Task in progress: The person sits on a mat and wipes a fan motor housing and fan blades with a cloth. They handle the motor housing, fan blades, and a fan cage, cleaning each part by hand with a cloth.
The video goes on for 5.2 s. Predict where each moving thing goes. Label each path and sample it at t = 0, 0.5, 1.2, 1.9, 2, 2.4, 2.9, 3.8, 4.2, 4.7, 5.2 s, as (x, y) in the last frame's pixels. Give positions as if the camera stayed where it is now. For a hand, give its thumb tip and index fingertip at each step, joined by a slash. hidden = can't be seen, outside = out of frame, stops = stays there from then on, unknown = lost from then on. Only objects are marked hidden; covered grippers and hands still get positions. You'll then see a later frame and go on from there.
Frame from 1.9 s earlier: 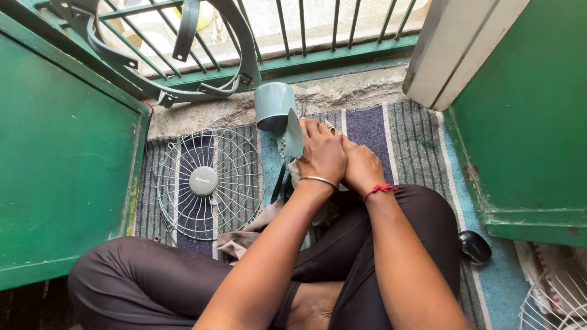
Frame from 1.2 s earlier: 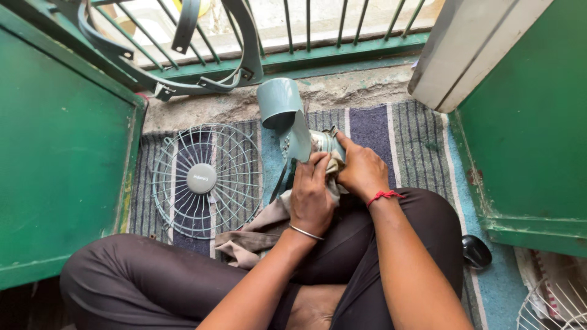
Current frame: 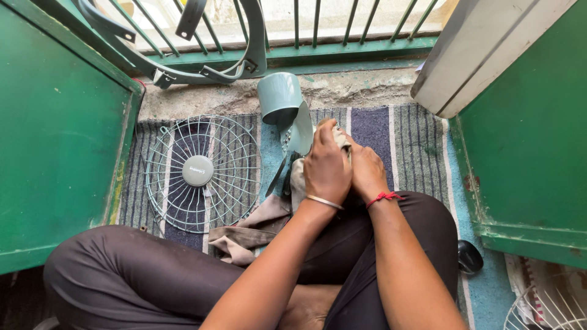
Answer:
blue-grey fan motor with blades: (318, 143) (320, 145) (321, 145) (320, 145) (320, 142) (323, 147) (318, 147) (301, 140) (305, 134) (307, 133) (314, 148)
dirty beige cloth: (270, 215) (271, 218) (281, 217) (272, 223) (274, 220) (288, 215) (301, 215) stops
left hand: (339, 147)/(333, 120) (318, 184)/(319, 163) (310, 183)/(323, 156) (323, 176)/(328, 152) (321, 176)/(331, 148) (304, 197)/(315, 169) (304, 172)/(298, 179) (281, 168)/(277, 172) (301, 150)/(288, 154) (288, 172)/(280, 170) (279, 188)/(274, 163)
right hand: (343, 152)/(341, 129) (326, 167)/(342, 131) (332, 174)/(342, 130) (335, 168)/(342, 128) (338, 172)/(344, 128) (331, 177)/(344, 129) (342, 166)/(354, 138) (306, 145)/(311, 138) (310, 148)/(314, 143) (300, 153)/(310, 145) (352, 146)/(343, 145)

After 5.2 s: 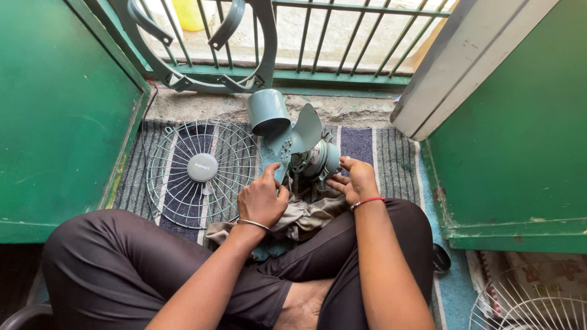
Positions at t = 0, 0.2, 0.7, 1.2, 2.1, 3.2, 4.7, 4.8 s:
left hand: (281, 187)/(278, 164) (281, 186)/(282, 165) (283, 185)/(284, 166) (306, 169)/(304, 161) (305, 165)/(303, 163) stops
right hand: (345, 158)/(336, 158) (344, 162)/(339, 168) (341, 167)/(339, 168) (344, 170)/(343, 169) (343, 171)/(350, 166) (346, 164)/(346, 169) (343, 171)/(351, 163) (349, 163)/(349, 168)

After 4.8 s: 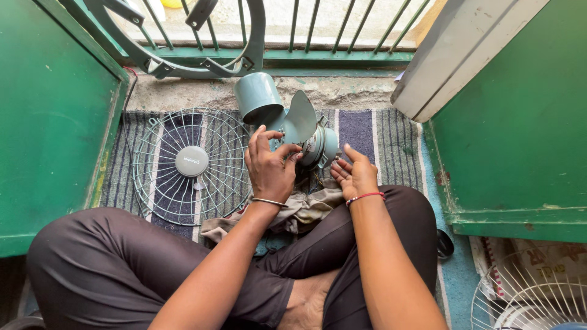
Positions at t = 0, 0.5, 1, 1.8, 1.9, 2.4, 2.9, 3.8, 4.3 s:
right hand: (346, 151)/(347, 156) (342, 160)/(348, 152) (342, 153)/(342, 154) (337, 158)/(336, 152) (336, 159)/(336, 152) (337, 156)/(338, 151) (347, 157)/(350, 160) (337, 155)/(335, 157) (336, 151)/(347, 161)

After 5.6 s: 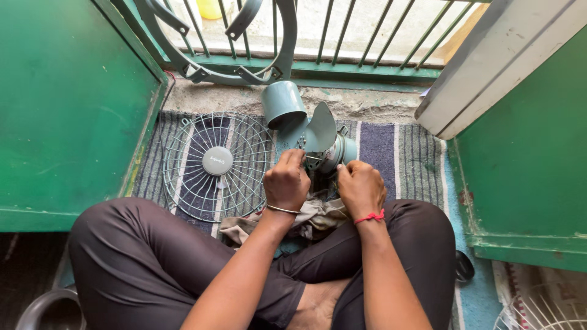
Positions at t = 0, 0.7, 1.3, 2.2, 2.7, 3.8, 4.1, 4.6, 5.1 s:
long thin metal bolt: (312, 158) (303, 152) (295, 161) (304, 157) (307, 157) hidden hidden hidden hidden
left hand: (302, 160)/(304, 154) (284, 147)/(284, 147) (279, 159)/(279, 154) (288, 156)/(289, 152) (295, 155)/(295, 150) (320, 185)/(309, 161) (318, 182)/(318, 159) (326, 185)/(323, 162) (324, 176)/(317, 144)
right hand: (340, 164)/(345, 171) (346, 163)/(352, 174) (369, 158)/(369, 163) (372, 160)/(369, 162) (369, 161)/(366, 162) (359, 160)/(354, 165) (360, 160)/(355, 164) (360, 161)/(366, 173) (370, 130)/(370, 135)

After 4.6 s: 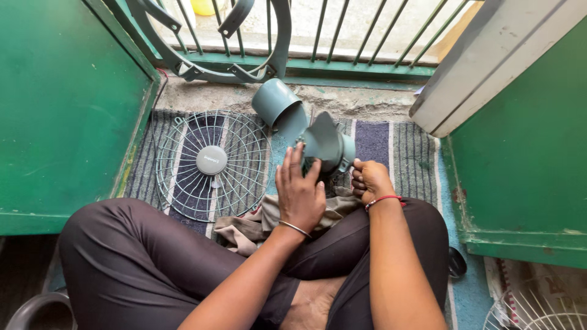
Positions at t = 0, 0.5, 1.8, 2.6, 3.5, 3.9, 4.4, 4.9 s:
blue-grey fan motor with blades: (330, 149) (328, 142) (318, 137) (308, 138) stops
left hand: (322, 183)/(319, 160) (320, 175)/(313, 143) (318, 166)/(297, 141) (308, 165)/(295, 141) (310, 162)/(298, 139) (310, 162)/(300, 139) (309, 165)/(300, 141) (314, 164)/(300, 140)
right hand: (356, 160)/(362, 171) (365, 128)/(366, 134) (330, 132)/(335, 133) (320, 128)/(330, 131) (322, 129)/(335, 140) (321, 135)/(332, 132) (322, 126)/(334, 134) (327, 132)/(337, 130)

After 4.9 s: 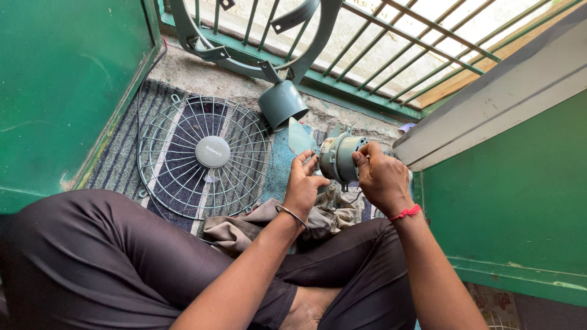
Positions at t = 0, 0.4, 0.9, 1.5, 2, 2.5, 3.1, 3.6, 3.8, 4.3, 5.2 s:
blue-grey fan motor with blades: (336, 158) (366, 172) (383, 183) (392, 176) (402, 181) (400, 185) (398, 187) (398, 184) (397, 183) (406, 179) (397, 151)
left hand: (326, 180)/(310, 151) (363, 208)/(349, 160) (374, 204)/(361, 148) (391, 201)/(383, 167) (391, 195)/(401, 168) (385, 203)/(391, 172) (383, 206)/(390, 181) (391, 214)/(399, 208) (399, 218)/(406, 203) (412, 200)/(409, 172) (396, 161)/(379, 139)
right hand: (355, 153)/(362, 153) (390, 158)/(408, 155) (404, 185)/(405, 201) (405, 172)/(415, 198) (420, 176)/(409, 201) (422, 180)/(421, 201) (426, 183)/(422, 200) (425, 180)/(430, 206) (422, 180)/(429, 205) (419, 181)/(426, 204) (420, 172)/(408, 165)

